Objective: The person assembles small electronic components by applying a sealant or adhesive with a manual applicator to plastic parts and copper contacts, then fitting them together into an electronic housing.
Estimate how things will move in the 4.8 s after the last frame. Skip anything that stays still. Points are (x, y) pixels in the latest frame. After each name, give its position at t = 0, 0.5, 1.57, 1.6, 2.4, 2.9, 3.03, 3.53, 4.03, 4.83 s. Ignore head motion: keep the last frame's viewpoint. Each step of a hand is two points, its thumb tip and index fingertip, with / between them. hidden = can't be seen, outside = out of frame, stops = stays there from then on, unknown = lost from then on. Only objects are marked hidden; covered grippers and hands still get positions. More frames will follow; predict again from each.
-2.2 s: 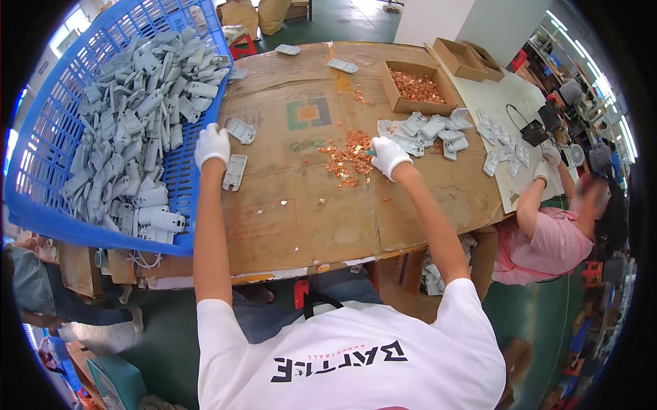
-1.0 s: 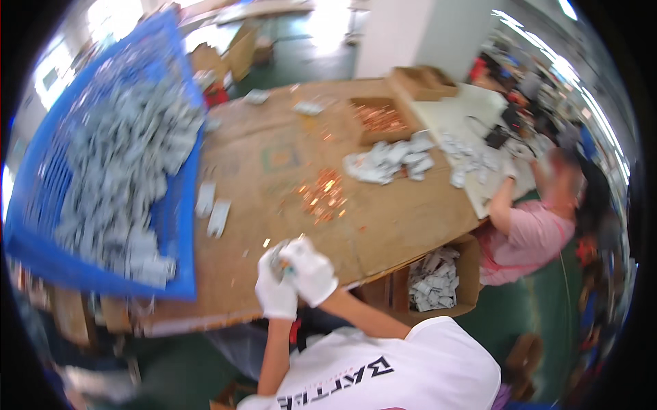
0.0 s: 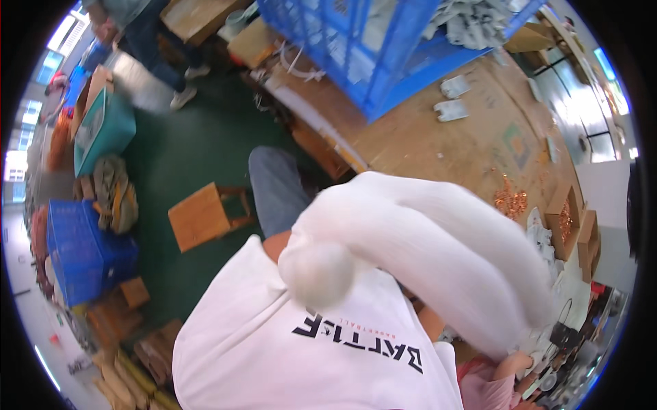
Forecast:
teal hand tool: (455, 233) (453, 242) (451, 245) (454, 245) (451, 248) (450, 249) (449, 244) (451, 243) (455, 239) (447, 244)
grey plastic housing: (473, 206) (477, 211) (477, 214) (478, 215) (481, 217) (473, 220) (472, 214) (474, 212) (478, 209) (472, 212)
left hand: (296, 264)/(450, 269) (426, 312)/(484, 281) (462, 352)/(507, 329) (467, 350)/(510, 328) (413, 307)/(504, 291) (244, 209)/(421, 326) (302, 222)/(530, 349) unknown
right hand: (473, 210)/(466, 204) (484, 211)/(479, 203) (481, 211)/(475, 206) (482, 213)/(476, 205) (486, 219)/(479, 205) (481, 214)/(474, 208) (479, 211)/(473, 205) (482, 211)/(474, 205) (484, 208)/(478, 195) (481, 211)/(473, 203)

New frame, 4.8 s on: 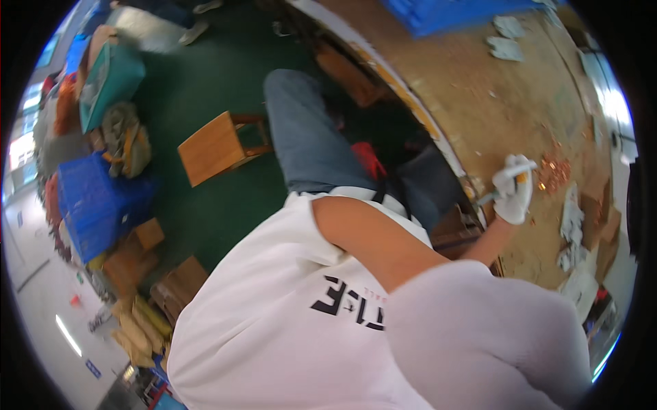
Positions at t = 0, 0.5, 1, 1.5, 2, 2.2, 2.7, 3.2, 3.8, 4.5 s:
grey plastic housing: (518, 169) (513, 172) (524, 178) (507, 174) (500, 160) (498, 158) (502, 165) (500, 130) (495, 93) (507, 88)
right hand: (527, 170)/(520, 159) (523, 173)/(516, 160) (529, 177)/(523, 164) (517, 174)/(512, 168) (513, 159)/(505, 153) (511, 160)/(502, 154) (515, 166)/(507, 160) (429, 158)/(424, 152) (508, 94)/(523, 82) (477, 114)/(484, 111)

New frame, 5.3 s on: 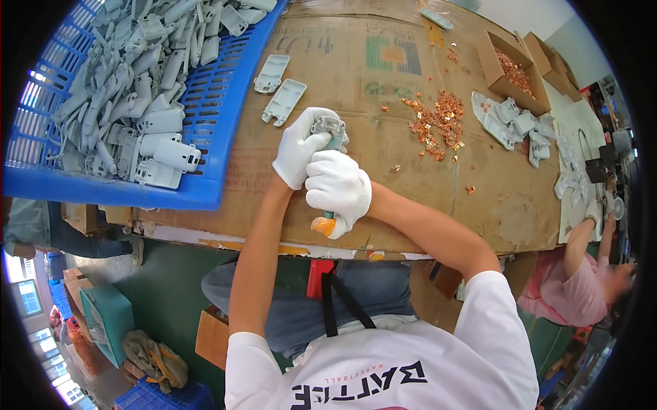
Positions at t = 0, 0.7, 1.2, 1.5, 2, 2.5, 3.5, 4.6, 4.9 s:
teal hand tool: (333, 149) (333, 139) (326, 136) (326, 137) (324, 139) (323, 141) (436, 224) (466, 161) (466, 155)
grey plastic housing: (328, 135) (327, 131) (329, 133) (317, 130) (310, 129) (330, 136) (427, 174) hidden hidden
grey plastic housing: (271, 74) (271, 74) (271, 74) (271, 74) (271, 74) (271, 74) (271, 74) (272, 91) (289, 98)
grey plastic housing: (284, 101) (284, 101) (284, 101) (284, 101) (284, 101) (284, 101) (284, 101) (284, 101) (305, 115)
left hand: (325, 136)/(335, 123) (333, 134)/(338, 122) (335, 137)/(339, 123) (316, 136)/(324, 125) (312, 131)/(322, 123) (339, 143)/(336, 123) (423, 169)/(420, 153) (272, 84)/(263, 70) (281, 90)/(263, 85)
right hand: (316, 222)/(324, 201) (316, 209)/(329, 190) (321, 203)/(329, 194) (315, 188)/(320, 185) (308, 186)/(313, 187) (319, 210)/(330, 198) (424, 207)/(428, 190) (463, 169)/(464, 161) (464, 164)/(465, 160)

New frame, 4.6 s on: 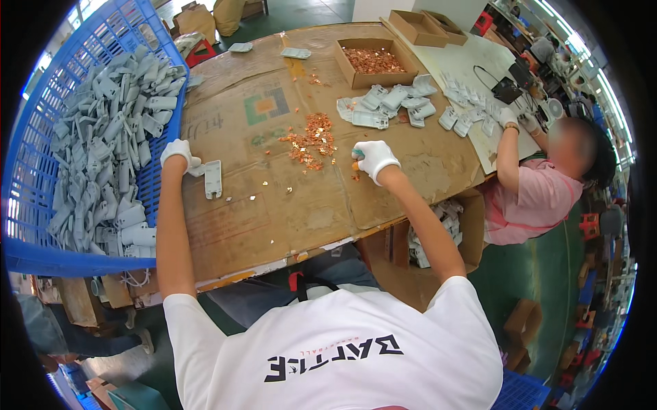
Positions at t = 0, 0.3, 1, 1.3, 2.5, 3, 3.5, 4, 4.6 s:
teal hand tool: (357, 155) (356, 150) (340, 143) (338, 141) (325, 252) (335, 291) (327, 320) (330, 322) (324, 309)
grey plastic housing: (195, 169) (207, 170) (200, 198) (200, 213) (291, 273) (313, 313) (324, 319) (332, 323) (316, 312)
left hand: (195, 162)/(186, 153) (202, 164)/(189, 166) (191, 185)/(177, 171) (192, 201)/(179, 192) (302, 279)/(288, 255) (320, 306)/(321, 295) (319, 316)/(324, 303) (327, 321)/(336, 310) (313, 308)/(324, 292)
right hand: (358, 162)/(356, 156) (357, 158)/(358, 154) (340, 146)/(337, 142) (341, 148)/(339, 143) (304, 268)/(307, 245) (329, 311)/(319, 292) (361, 388)/(347, 366) (366, 378)/(362, 364) (350, 362)/(348, 353)

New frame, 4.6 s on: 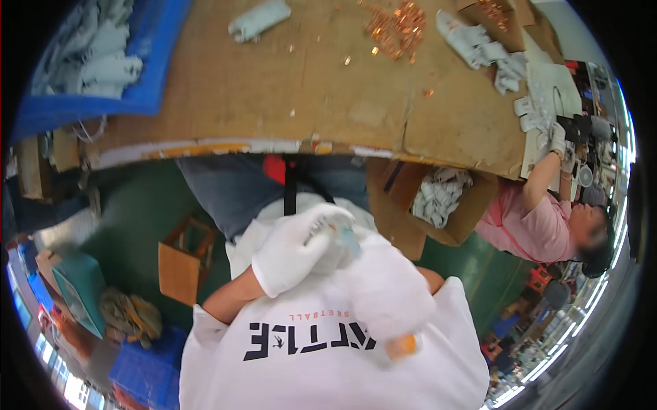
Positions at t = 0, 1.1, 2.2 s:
teal hand tool: (351, 244) hidden (429, 65)
grey plastic housing: (328, 238) (485, 65) hidden
grey plastic housing: hidden (112, 71) (347, 104)
left hand: (323, 229)/(344, 212) (154, 35)/(136, 40) (353, 110)/(348, 75)
right hand: (365, 331)/(363, 315) (470, 75)/(477, 65) (426, 75)/(430, 73)

